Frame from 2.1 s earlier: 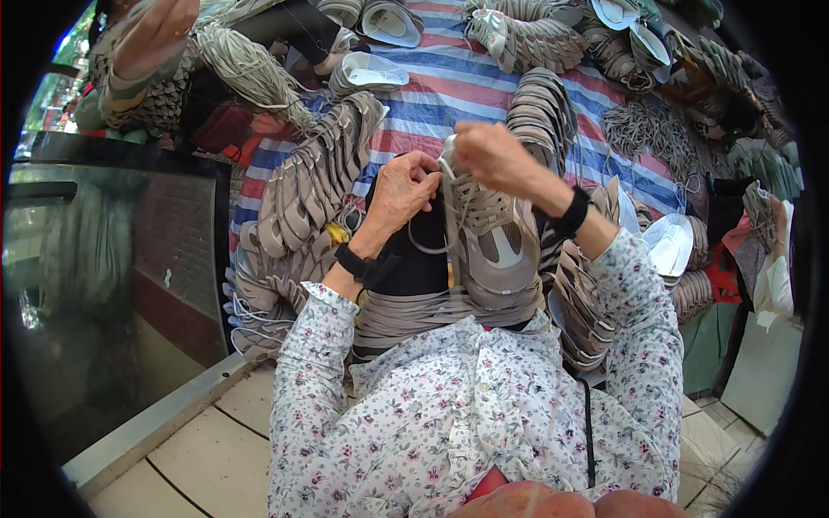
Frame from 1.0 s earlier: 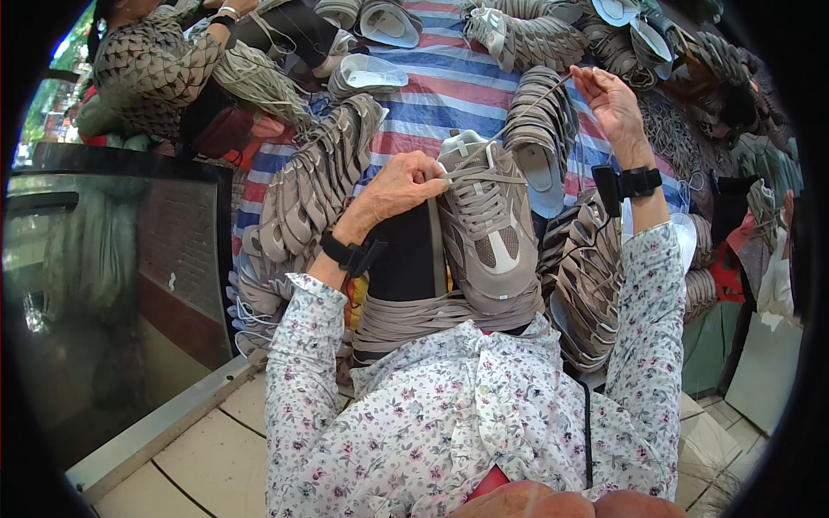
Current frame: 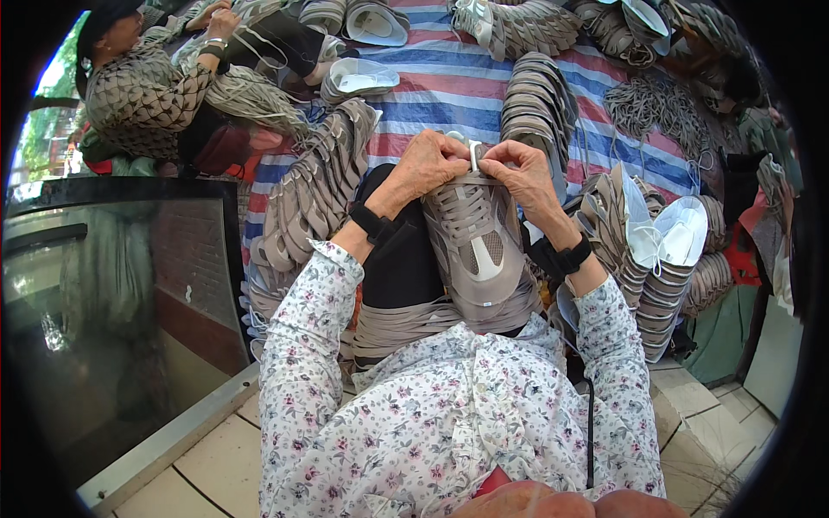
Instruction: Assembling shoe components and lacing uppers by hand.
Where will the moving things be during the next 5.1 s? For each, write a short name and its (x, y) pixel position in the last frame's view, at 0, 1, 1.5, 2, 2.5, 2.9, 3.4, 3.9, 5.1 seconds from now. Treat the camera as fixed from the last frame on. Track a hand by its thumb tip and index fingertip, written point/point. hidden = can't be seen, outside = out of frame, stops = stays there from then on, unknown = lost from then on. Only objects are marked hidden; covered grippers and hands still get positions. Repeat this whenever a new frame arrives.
laced taupe sneaker upper: (477, 233) (473, 223) (474, 219) (475, 213) (467, 209) (447, 198) (411, 169) (441, 193) (437, 269)
taupe Reebok sneaker upper: hidden hidden hidden hidden hidden hidden (462, 232) (480, 243) (515, 99)
flat taupe shoelace: (466, 188) (451, 178) (415, 170) (457, 182) (454, 180) (424, 167) (388, 141) (415, 160) (457, 224)
left hand: (465, 164)/(469, 159) (359, 149)/(363, 150) (284, 212)/(283, 208) (304, 203)/(306, 197) (438, 137)/(436, 145) (410, 125)/(416, 122) (379, 115)/(393, 105) (402, 123)/(412, 121) (430, 277)/(419, 269)
right hand: (482, 163)/(483, 160) (488, 151)/(493, 151) (472, 154)/(470, 157) (520, 166)/(515, 164) (516, 199)/(517, 187) (505, 199)/(508, 182) (503, 199)/(504, 182) (506, 204)/(508, 186) (582, 63)/(585, 58)

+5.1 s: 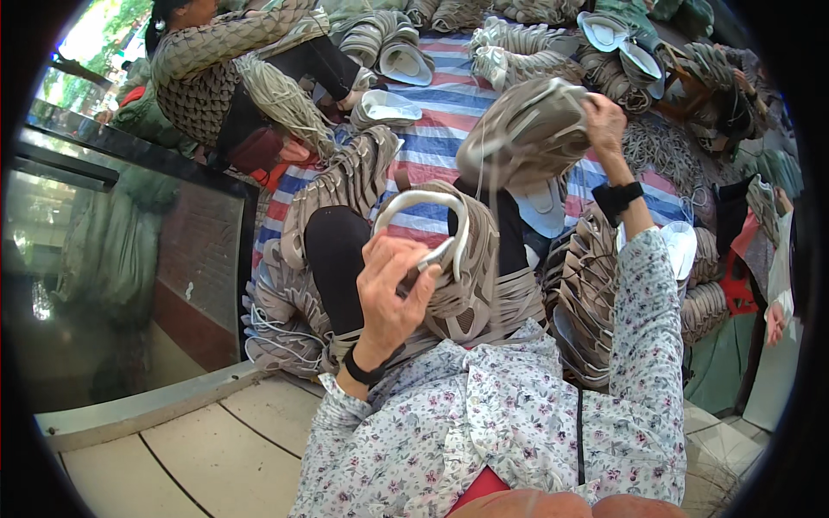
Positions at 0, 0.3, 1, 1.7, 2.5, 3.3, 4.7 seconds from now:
laced taupe sneaker upper: (447, 259) (486, 243) (496, 239) (503, 255) (460, 252) (479, 234) hidden
taupe Reebok sneaker upper: (525, 133) (625, 127) (599, 139) (576, 126) (620, 140) (618, 152) (521, 257)
flat taupe shoelace: (466, 230) (478, 248) (487, 246) (488, 269) (435, 259) (486, 242) hidden
left hand: (440, 264)/(431, 256) (475, 204)/(471, 196) (446, 167)/(440, 164) (457, 199)/(472, 184) (427, 208)/(439, 174) (449, 171)/(459, 162) (488, 181)/(499, 188)
right hand: (584, 101)/(588, 97) (658, 136)/(655, 130) (623, 133)/(610, 125) (605, 130)/(600, 122) (660, 139)/(653, 136) (616, 85)/(606, 73) (534, 155)/(516, 172)

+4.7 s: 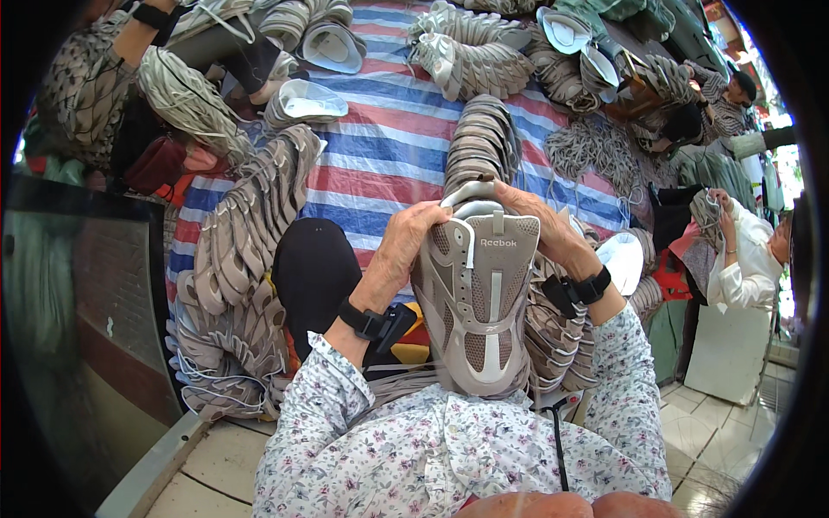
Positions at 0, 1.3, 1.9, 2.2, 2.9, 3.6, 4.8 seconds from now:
taupe Reebok sneaker upper: (482, 295) (444, 309) (430, 278) (434, 275) (435, 282) (434, 281) (439, 254)
left hand: (443, 210)/(453, 214) (461, 225)/(458, 208) (396, 207)/(396, 168) (384, 235)/(396, 202) (382, 252)/(394, 235) (411, 257)/(417, 225) (351, 289)/(360, 268)
right hand: (501, 183)/(472, 196) (484, 207)/(470, 218) (443, 210)/(443, 183) (443, 217)/(446, 182) (432, 236)/(436, 196) (434, 217)/(427, 189) (442, 305)/(427, 293)

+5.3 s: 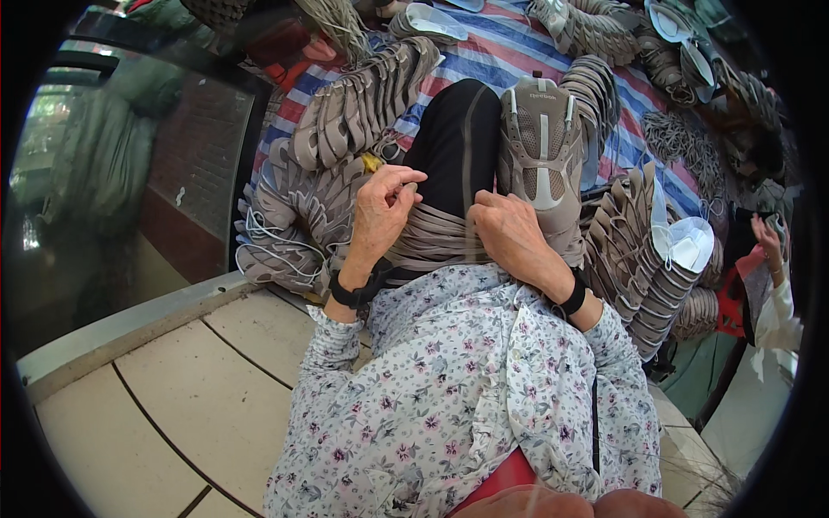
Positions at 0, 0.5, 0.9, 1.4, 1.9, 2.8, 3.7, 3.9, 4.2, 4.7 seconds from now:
flat taupe shoelace: (453, 220) (463, 202) (467, 199) (485, 159) (527, 185) (542, 186) (521, 168) (498, 179) (517, 195) (534, 165)
left hand: (410, 182)/(421, 175) (443, 208)/(450, 189) (434, 190)/(440, 204) (287, 172)/(291, 177) (282, 194)/(283, 199) (495, 178)/(489, 180) (318, 97)/(322, 101) (278, 109)/(291, 121) (449, 165)/(458, 162) (516, 165)/(522, 169)
right hand: (486, 224)/(483, 225) (485, 211)/(491, 207) (503, 211)/(494, 210) (684, 193)/(679, 181) (744, 237)/(749, 218) (597, 164)/(590, 170) (667, 241)/(665, 244) (646, 234)/(645, 240) (590, 188)/(588, 182) (560, 164)/(561, 160)

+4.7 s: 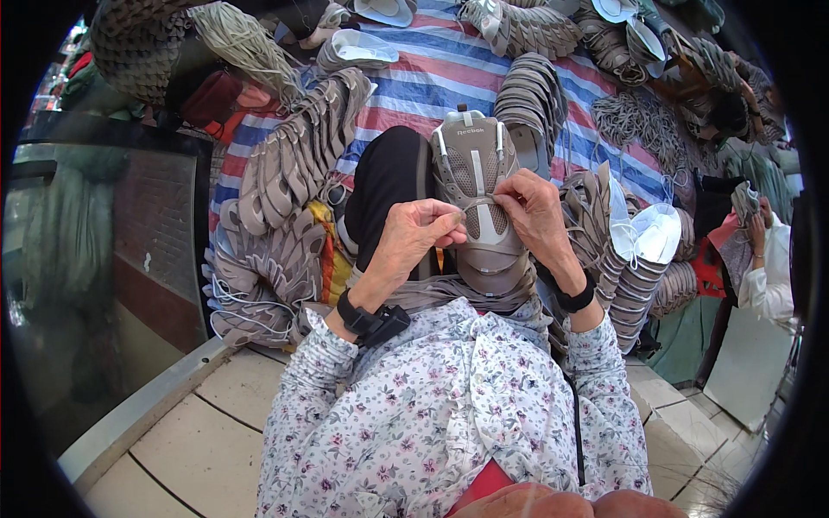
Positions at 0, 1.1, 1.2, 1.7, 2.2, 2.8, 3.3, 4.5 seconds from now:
taupe Reebok sneaker upper: (477, 184) (477, 183) (474, 182) (478, 169) (479, 173) (479, 204) (480, 195) (480, 202)
flat taupe shoelace: (474, 205) (470, 205) (466, 205) (456, 204) (453, 210) (454, 196) (310, 199) (252, 264)
left hand: (454, 212)/(462, 211) (454, 199)/(461, 207) (453, 199)/(459, 205) (452, 196)/(457, 200) (454, 203)/(459, 201) (449, 190)/(462, 195) (89, 248)/(86, 240) (51, 393)/(47, 381)
right hand: (502, 196)/(502, 193) (497, 204)/(484, 190) (491, 205)/(480, 190) (475, 214)/(474, 208) (474, 218)/(468, 205) (453, 169)/(453, 164) (483, 151)/(480, 151) (442, 194)/(440, 191)

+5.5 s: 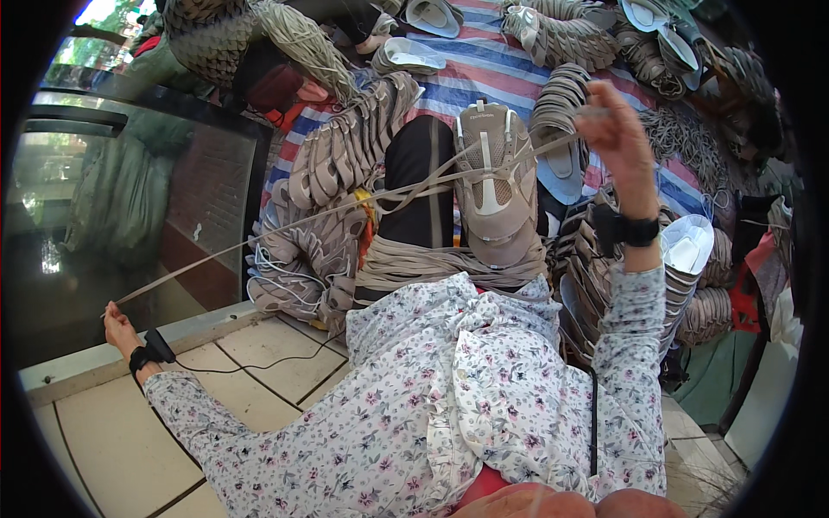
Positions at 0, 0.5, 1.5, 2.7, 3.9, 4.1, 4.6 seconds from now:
flat taupe shoelace: (382, 201) (498, 180) (360, 188) (422, 191) (469, 201) stops
left hand: (106, 305)/(108, 298) (441, 175)/(446, 156) (334, 189)/(346, 200) (369, 213)/(371, 192) (456, 196)/(459, 202) (458, 196)/(460, 203) (462, 190)/(453, 200)
right hand: (614, 98)/(591, 90) (705, 221)/(705, 217) (341, 191)/(338, 207) (506, 156)/(514, 155) (482, 200)/(487, 194) stops

